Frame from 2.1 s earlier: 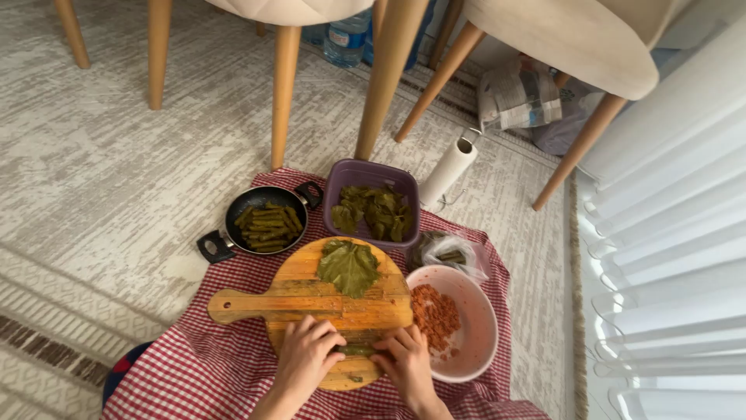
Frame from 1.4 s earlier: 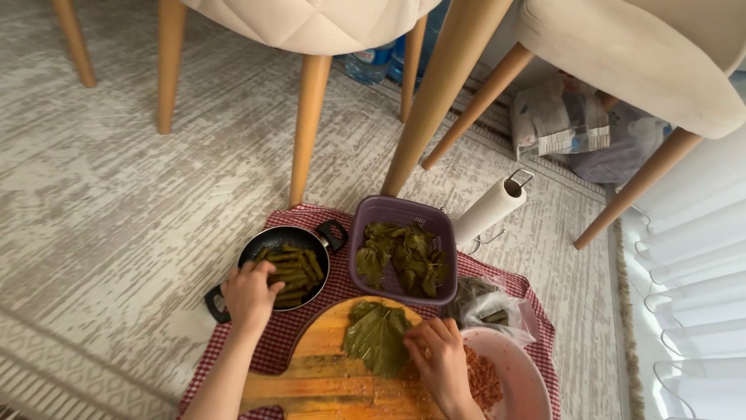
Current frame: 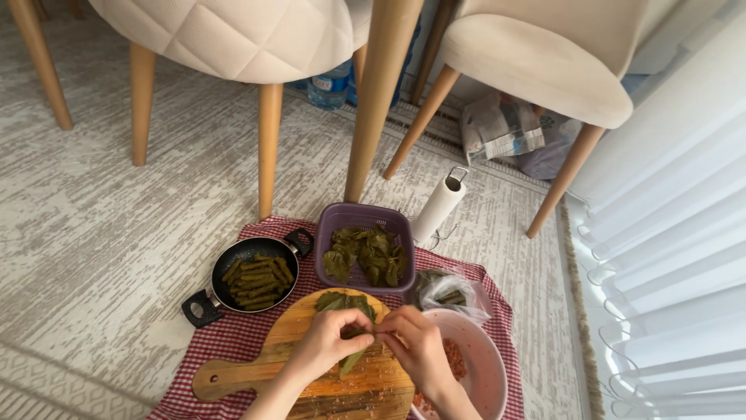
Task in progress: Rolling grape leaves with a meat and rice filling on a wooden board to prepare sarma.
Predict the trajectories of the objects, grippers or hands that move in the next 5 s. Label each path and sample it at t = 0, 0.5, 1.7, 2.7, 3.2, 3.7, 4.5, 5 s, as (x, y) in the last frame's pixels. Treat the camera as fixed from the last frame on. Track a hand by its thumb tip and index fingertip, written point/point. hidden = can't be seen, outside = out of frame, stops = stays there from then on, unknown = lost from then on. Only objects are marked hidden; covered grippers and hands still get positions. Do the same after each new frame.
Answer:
green grape leaf: (354, 350) (381, 402) (355, 386) (345, 386) (345, 386) (345, 386) (353, 396) (355, 389)
left hand: (370, 339)/(368, 336) (392, 384)/(389, 384) (329, 388)/(342, 376) (320, 379)/(324, 365) (320, 377)/(320, 364) (334, 380)/(334, 368) (349, 386)/(347, 379) (333, 370)/(334, 356)
right hand: (380, 338)/(381, 328) (402, 320)/(404, 337) (380, 395)/(371, 375) (443, 330)/(437, 340) (456, 333)/(453, 359) (365, 387)/(358, 363) (356, 383)/(358, 373) (375, 365)/(376, 359)

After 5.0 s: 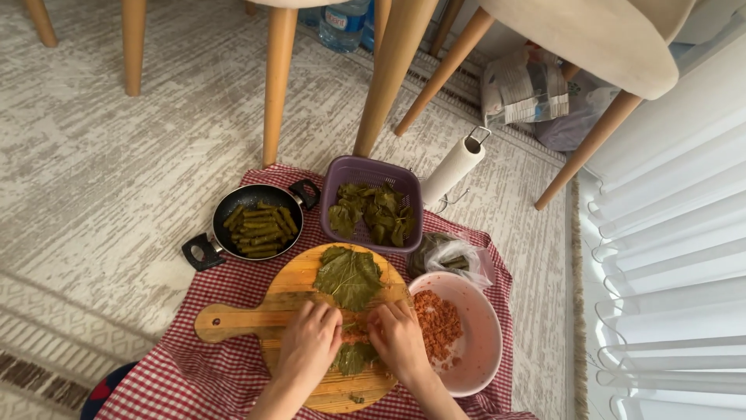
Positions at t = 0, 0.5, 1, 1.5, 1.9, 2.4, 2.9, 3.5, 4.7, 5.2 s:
left hand: (331, 330)/(333, 316) (338, 357)/(346, 341) (333, 345)/(322, 325) (331, 352)/(329, 325) (338, 343)/(338, 335) (335, 341)/(327, 325) (337, 346)/(342, 335) (345, 353)/(343, 345) (352, 359)/(345, 341) (345, 363)/(345, 347)
right hand: (374, 328)/(376, 322) (385, 340)/(382, 329) (379, 343)/(388, 336) (358, 347)/(356, 340) (379, 369)/(371, 353) (375, 342)/(381, 329) (365, 343)/(365, 335) (362, 349)/(364, 346) (358, 359)/(362, 350) (356, 365)/(360, 354)

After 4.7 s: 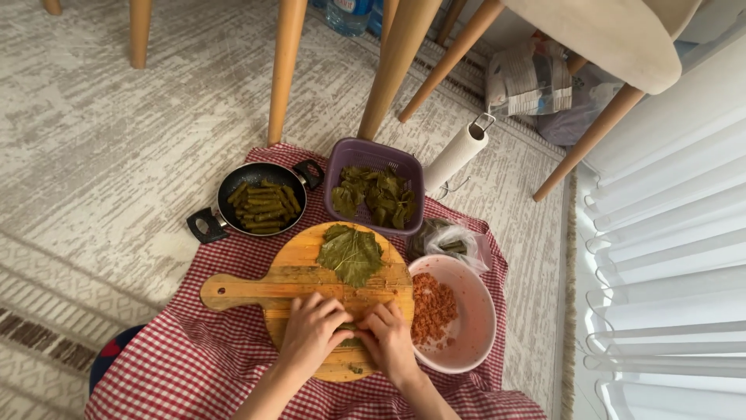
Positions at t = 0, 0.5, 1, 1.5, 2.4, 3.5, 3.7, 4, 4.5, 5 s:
green grape leaf: (352, 330) (351, 336) (346, 342) (345, 276) hidden hidden hidden hidden hidden hidden
green grape leaf: (350, 253) (350, 253) (350, 253) (350, 253) (350, 253) (356, 261) (365, 259) (360, 265) (348, 278) (360, 304)
left hand: (352, 335)/(346, 318) (345, 339)/(345, 324) (341, 352)/(337, 333) (351, 286)/(337, 265) (299, 249)/(288, 239) (334, 294)/(345, 279) (336, 297)/(347, 280) (373, 293)/(363, 262) (366, 283)/(365, 283) (378, 312)/(385, 306)
right hand: (358, 334)/(363, 326) (356, 340)/(360, 329) (356, 352)/(360, 340) (370, 266)/(354, 277) (352, 215)/(354, 211) (365, 262)/(365, 262) (392, 243)/(386, 247) (378, 261)/(377, 264) (361, 269)/(366, 271) (418, 254)/(416, 248)

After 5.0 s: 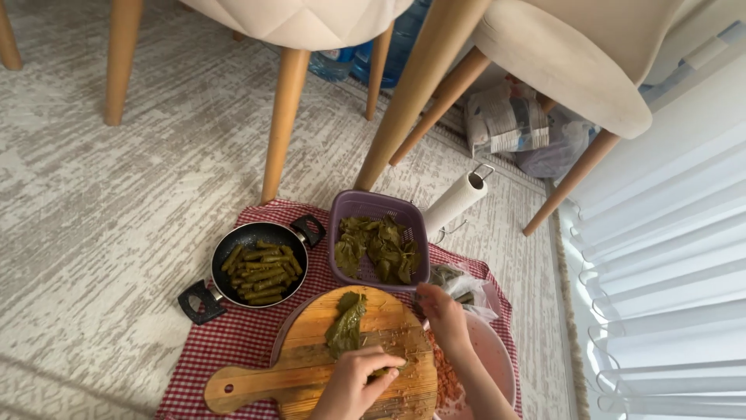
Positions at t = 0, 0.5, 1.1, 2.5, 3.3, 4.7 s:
green grape leaf: (378, 373) (382, 365) (377, 405) (377, 405) (377, 405) (379, 418)
left hand: (394, 376)/(399, 367) (367, 358)/(364, 355) (331, 374)/(324, 347) (338, 385)/(330, 376) (369, 398)/(365, 366) (365, 400)/(362, 387)
right hand: (426, 301)/(423, 294) (398, 358)/(400, 353) (412, 366)/(420, 354) (469, 335)/(442, 345) (380, 395)/(375, 373) (378, 398)/(379, 383)

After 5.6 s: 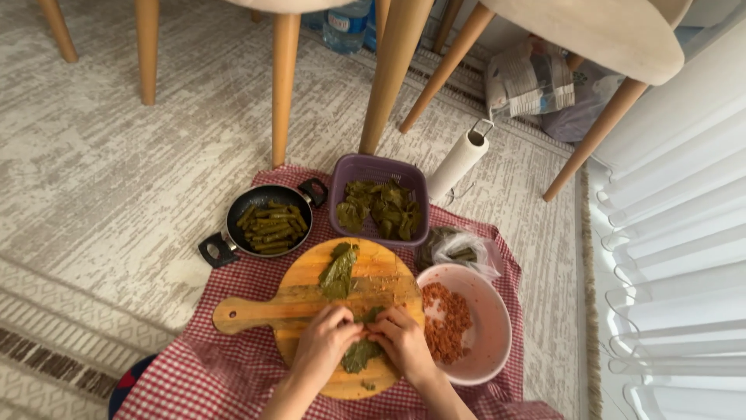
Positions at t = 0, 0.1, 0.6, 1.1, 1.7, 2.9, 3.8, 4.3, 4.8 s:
green grape leaf: (361, 346) (362, 346) (363, 341) (363, 342) (357, 337) (363, 339) (354, 352) (350, 353) (347, 341)
left hand: (357, 336)/(357, 325) (357, 337)/(358, 329) (343, 316)/(348, 306) (356, 334)/(351, 308) (343, 372)/(348, 355) (355, 364)/(362, 345) (350, 344)/(351, 339) (355, 345)/(353, 333) (352, 331)/(347, 319)
right hand: (372, 336)/(375, 329) (373, 336)/(375, 329) (386, 314)/(382, 296) (368, 331)/(370, 309) (370, 365)/(355, 332) (386, 344)/(385, 336) (364, 344)/(368, 339) (362, 349)/(365, 339) (362, 331)/(362, 328)

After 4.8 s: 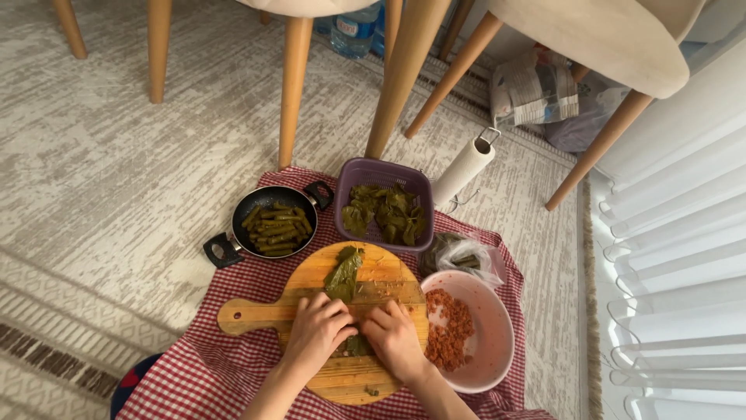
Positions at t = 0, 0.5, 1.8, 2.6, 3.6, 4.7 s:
green grape leaf: (354, 343) (356, 341) (353, 342) (320, 278) hidden hidden
folded green grape leaves: (344, 273) (344, 273) (344, 273) (344, 273) (373, 280) (356, 261)
left hand: (354, 330)/(349, 318) (356, 334)/(352, 321) (351, 351)/(336, 308) (331, 280)/(323, 274) (375, 275)/(372, 263) (332, 274)/(335, 270)
right hand: (365, 331)/(365, 328) (361, 335)/(366, 325) (358, 349)/(363, 332) (390, 286)/(390, 274) (394, 272)/(390, 271) (362, 274)/(365, 268)

